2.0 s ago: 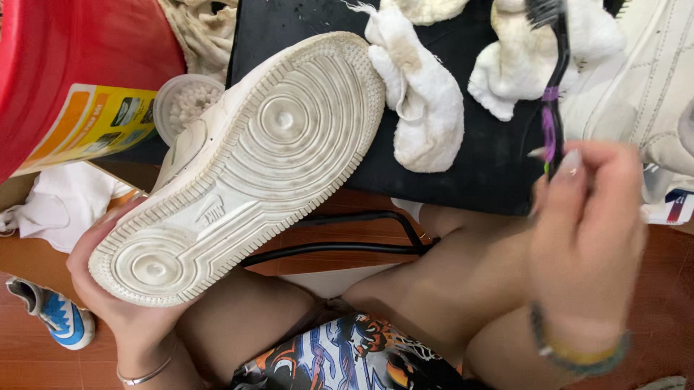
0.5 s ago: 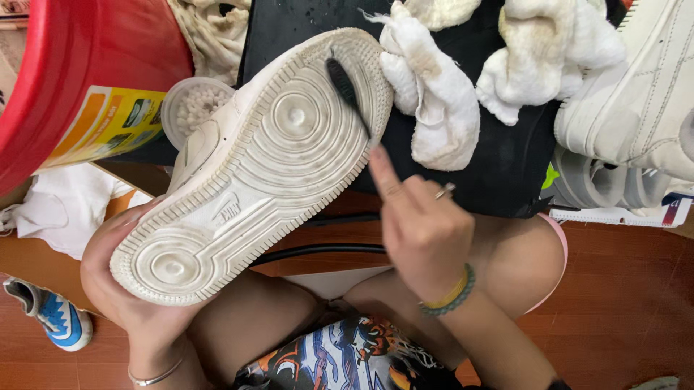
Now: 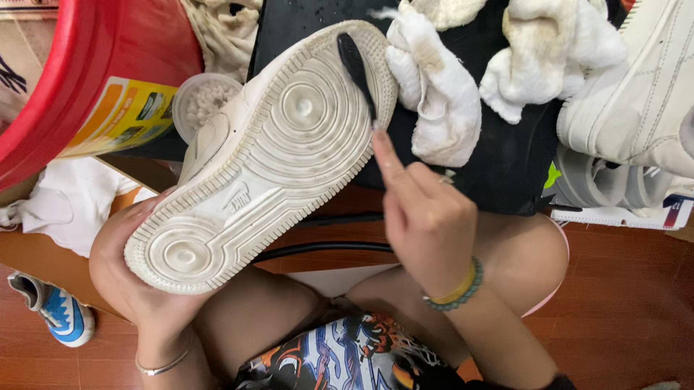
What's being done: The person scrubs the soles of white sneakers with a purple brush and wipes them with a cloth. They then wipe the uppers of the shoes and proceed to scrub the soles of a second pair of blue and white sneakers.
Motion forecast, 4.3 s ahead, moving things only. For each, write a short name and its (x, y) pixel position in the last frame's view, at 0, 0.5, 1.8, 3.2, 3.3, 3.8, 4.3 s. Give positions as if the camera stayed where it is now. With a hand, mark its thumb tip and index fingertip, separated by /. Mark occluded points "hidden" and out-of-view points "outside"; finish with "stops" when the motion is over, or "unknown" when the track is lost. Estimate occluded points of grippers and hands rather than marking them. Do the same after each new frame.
white Nike sneaker: (260, 157) (264, 157) (269, 167) (274, 162) (274, 161) (275, 160) (277, 166)
purple and black toothbrush: (375, 121) (351, 127) (401, 160) (421, 147) (419, 146) (402, 178) (399, 183)
left hand: (236, 247)/(147, 217) (235, 248)/(148, 220) (239, 261)/(158, 231) (245, 249)/(156, 226) stops
right hand: (403, 178)/(379, 125) (391, 183)/(366, 127) (406, 212)/(401, 169) (436, 181)/(446, 185) (432, 183)/(440, 179) (410, 217)/(421, 196) (398, 215)/(400, 223)

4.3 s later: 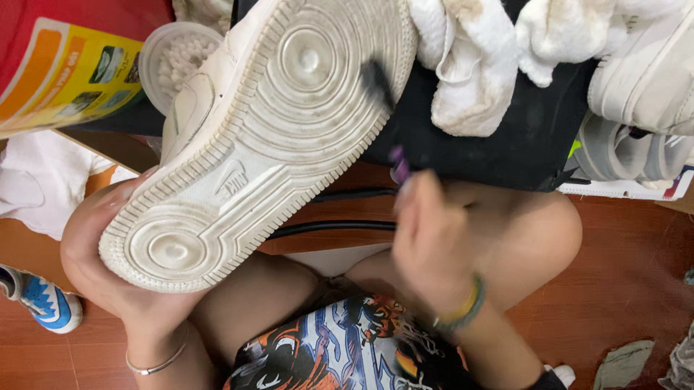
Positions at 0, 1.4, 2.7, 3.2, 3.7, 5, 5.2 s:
white Nike sneaker: (260, 139) (265, 135) (249, 118) (228, 164) (226, 180) (255, 142) (258, 142)
purple and black toothbrush: (397, 155) (394, 86) (483, 39) (498, 69) stops
stained white cloth: (468, 63) (468, 63) (468, 63) (449, 47) (254, 47) (451, 29) outside
left hand: (227, 232)/(123, 212) (242, 237)/(137, 200) (231, 237)/(120, 195) (225, 256)/(120, 207) (230, 245)/(130, 199) (235, 242)/(133, 202) (236, 244)/(137, 202)
right hand: (396, 190)/(398, 198) (383, 150)/(400, 160) (469, 92)/(471, 105) (474, 107)/(519, 49) (337, 104)/(322, 57) (462, 84)/(463, 44) (441, 35)/outside

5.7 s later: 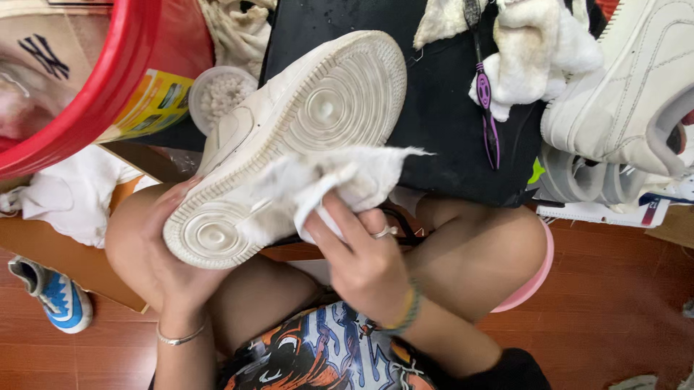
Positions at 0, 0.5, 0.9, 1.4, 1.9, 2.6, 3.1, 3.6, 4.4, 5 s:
white Nike sneaker: (287, 141) (298, 172) (303, 190) (302, 185) (385, 153) (434, 140) (439, 154) (411, 209) (469, 166) (455, 164)
stained white cloth: (325, 184) (347, 217) (503, 130) (371, 193) (435, 174) (463, 327) (227, 153) (354, 75) (359, 64) (320, 82)
left hand: (257, 239)/(179, 202) (261, 247)/(224, 249) (291, 255)/(295, 275) (280, 238)/(296, 252) (382, 303)/(429, 310) outside/(420, 305) (212, 181)/(199, 131) (353, 122)/(321, 78) (363, 106)/(337, 72) outside
right hand: (342, 230)/(317, 209) (366, 248)/(360, 234) (510, 178)/(544, 130) (393, 237)/(377, 218) (432, 192)/(421, 157) (465, 360)/(496, 311) (388, 279)/(439, 258) (447, 267)/(475, 272) (512, 258)/(525, 274) (486, 249)/(504, 260)

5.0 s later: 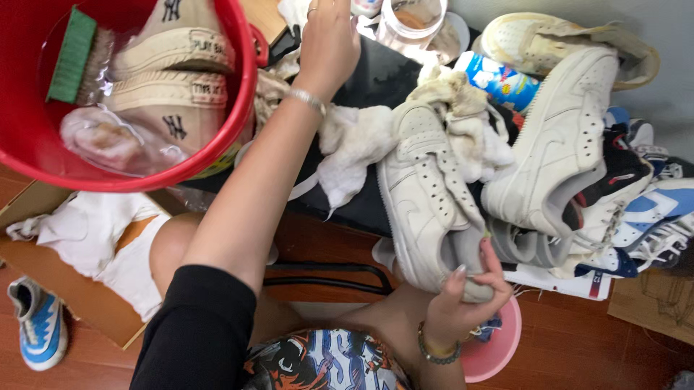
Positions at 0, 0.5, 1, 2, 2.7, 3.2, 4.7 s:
white Nike sneaker: (434, 200) (425, 189) (417, 191) (318, 218) stops
clean white cloth: (295, 15) (352, 7) (283, 26) hidden outside hidden hidden
left hand: (352, 21)/outside (325, 18)/(327, 15) unknown
right hand: (462, 270)/(476, 277) (445, 265)/(466, 272) (427, 256)/(452, 252) (148, 153)/(105, 121) (130, 131)/(97, 122) outside outside/(100, 24)

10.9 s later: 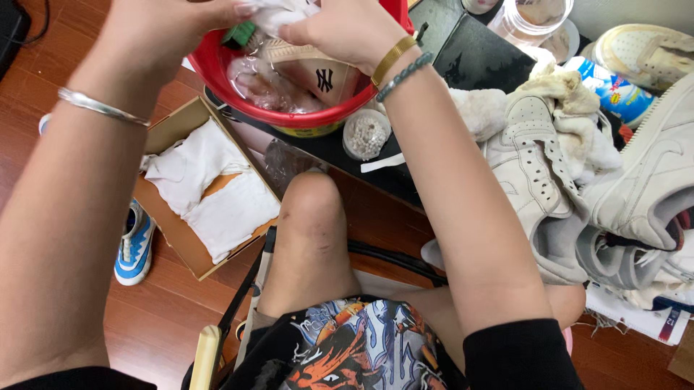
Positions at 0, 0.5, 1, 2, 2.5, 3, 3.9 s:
white Nike sneaker: (535, 184) (535, 184) (535, 184) (535, 184) (535, 184) (535, 184) (474, 182)
clean white cloth: (276, 13) (258, 17) (459, 81) (629, 137) (625, 142) (622, 146) (555, 186)
left hand: (241, 7)/(240, 4) (254, 42)/(250, 38) (443, 55)/(450, 56) (635, 65)/(658, 100) unknown
right hand: (283, 30)/(296, 21) outside/(301, 4) (497, 51)/(490, 85) outside unknown

